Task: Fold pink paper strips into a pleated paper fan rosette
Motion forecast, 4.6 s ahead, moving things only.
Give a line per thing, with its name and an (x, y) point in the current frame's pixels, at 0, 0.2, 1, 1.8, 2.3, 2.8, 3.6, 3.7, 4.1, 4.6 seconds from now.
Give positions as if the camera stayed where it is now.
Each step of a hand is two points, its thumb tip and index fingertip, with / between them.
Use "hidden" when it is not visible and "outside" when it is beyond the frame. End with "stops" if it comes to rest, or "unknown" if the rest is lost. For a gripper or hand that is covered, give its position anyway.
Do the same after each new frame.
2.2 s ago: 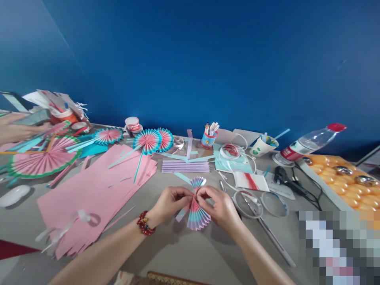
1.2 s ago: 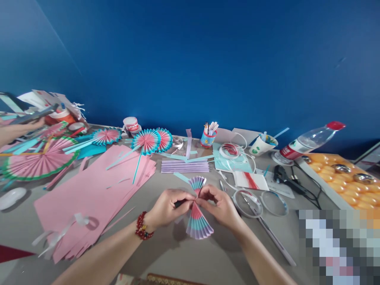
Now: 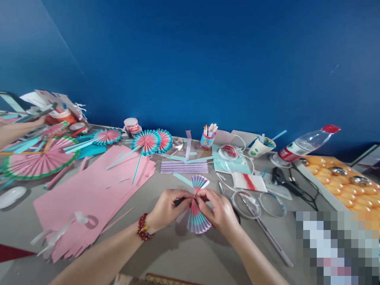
pleated pink, blue and purple paper fan: (197, 204) (197, 204) (197, 203) (197, 203) (198, 205) (197, 203) (197, 203) (197, 203) (197, 204) (191, 191)
white tape backing strip: hidden hidden hidden hidden hidden hidden hidden hidden (196, 197) (234, 174)
left hand: (190, 199)/(197, 200) (190, 200)/(197, 200) (189, 201)/(197, 201) (189, 202)/(196, 201) (189, 202)/(197, 202) (189, 201)/(196, 200) (190, 201)/(196, 200) (190, 201)/(196, 201) (190, 198)/(195, 201) (185, 187)/(188, 189)
right hand: (199, 199)/(198, 201) (199, 199)/(198, 201) (199, 200)/(197, 201) (199, 200)/(196, 201) (200, 202)/(198, 202) (199, 201)/(196, 201) (199, 200)/(196, 201) (199, 200)/(196, 202) (201, 200)/(201, 203) (238, 180)/(239, 186)

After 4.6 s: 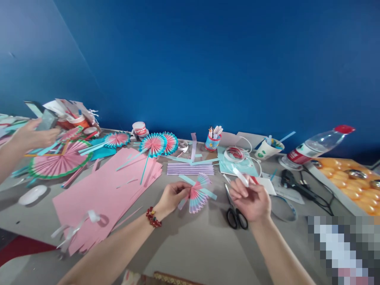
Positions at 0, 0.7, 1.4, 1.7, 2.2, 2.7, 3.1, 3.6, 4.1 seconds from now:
pleated pink, blue and purple paper fan: (197, 192) (197, 193) (204, 194) (206, 193) (208, 192) (207, 194) (203, 193) stops
white tape backing strip: (240, 176) (213, 187) hidden hidden hidden hidden hidden hidden hidden
left hand: (191, 188)/(194, 190) (192, 188)/(194, 188) (197, 194)/(200, 192) (198, 197)/(203, 195) (199, 201)/(206, 200) (196, 200)/(203, 196) (193, 199)/(199, 197) (197, 197)/(199, 200) (197, 196)/(200, 198)
right hand: (244, 182)/(245, 188) (220, 190)/(214, 191) (208, 204)/(203, 194) (208, 199)/(207, 193) (208, 196)/(212, 192) (209, 198)/(215, 191) (207, 204)/(211, 186) (207, 204)/(209, 191) (207, 205)/(210, 191)

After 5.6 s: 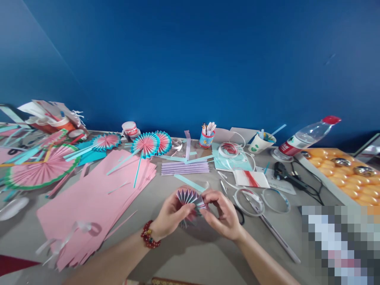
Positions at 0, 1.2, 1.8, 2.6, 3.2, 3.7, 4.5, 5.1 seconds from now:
pleated pink, blue and purple paper fan: (190, 202) (197, 204) (198, 209) (192, 215) (190, 210) (193, 215) stops
left hand: (194, 203)/(195, 198) (202, 214)/(201, 207) (204, 215)/(200, 237) (196, 204)/(204, 228) (194, 202)/(195, 202) (192, 203)/(192, 203) (190, 203)/(192, 208) (189, 197)/(189, 203)
right hand: (204, 209)/(205, 205) (202, 205)/(203, 194) (196, 218)/(190, 204) (202, 210)/(195, 205) (198, 208)/(201, 207) (206, 206)/(203, 202) (203, 209)/(201, 208) (207, 206)/(205, 207)

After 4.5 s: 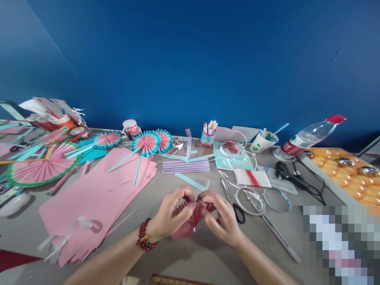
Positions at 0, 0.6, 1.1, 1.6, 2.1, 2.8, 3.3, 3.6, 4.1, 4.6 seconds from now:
pleated pink, blue and purple paper fan: (192, 215) (191, 214) (192, 216) (190, 209) (194, 206) (199, 204) (195, 202) (194, 202) stops
left hand: (191, 202)/(193, 206) (190, 196)/(190, 201) (186, 191)/(186, 196) (178, 185)/(178, 188) (179, 185)/(178, 187) (181, 192)/(179, 193) (181, 191)/(179, 193) (180, 188)/(179, 191) (182, 187)/(180, 190) (184, 189)/(182, 191)
right hand: (203, 208)/(201, 207) (208, 205)/(206, 205) (212, 201)/(210, 201) (221, 197)/(218, 198) (203, 208)/(206, 183) (203, 198)/(199, 201) (200, 201)/(202, 199) (200, 203)/(201, 200) (202, 202)/(198, 197) (201, 202)/(197, 200)

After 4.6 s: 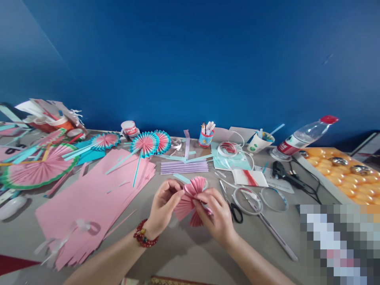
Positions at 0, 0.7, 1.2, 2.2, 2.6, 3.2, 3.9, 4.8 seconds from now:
pleated pink, blue and purple paper fan: (191, 200) (193, 201) (201, 211) (200, 209) (199, 209) (189, 224) (192, 214) (196, 202)
left hand: (182, 190)/(180, 192) (186, 198)/(188, 198) (191, 215)/(197, 186) (196, 208)/(198, 207) (198, 212)/(199, 213) (200, 208)/(197, 218) (197, 205)/(198, 206) (190, 196)/(197, 192)
right hand: (199, 203)/(195, 201) (197, 205)/(191, 200) (209, 201)/(205, 201) (194, 214)/(202, 187) (205, 204)/(202, 205) (205, 196)/(205, 206) (207, 189)/(207, 183) (202, 199)/(197, 198)

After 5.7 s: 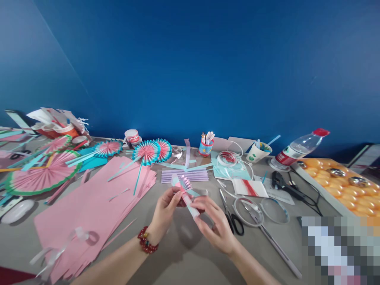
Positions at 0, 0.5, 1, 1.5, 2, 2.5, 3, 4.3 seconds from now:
pleated pink, blue and purple paper fan: (186, 195) (193, 198) (193, 195) (195, 225) (197, 215) (190, 215) stops
left hand: (181, 192)/(184, 192) (191, 206)/(192, 193) (173, 193)/(171, 176) (198, 223)/(199, 216) (199, 214)/(202, 223) (196, 211)/(197, 221) (193, 216)/(195, 221) (195, 212)/(195, 221)
right hand: (197, 217)/(191, 208) (198, 209)/(197, 198) (209, 205)/(200, 199) (202, 216)/(199, 209) (206, 199)/(209, 187) (200, 210)/(195, 209) stops

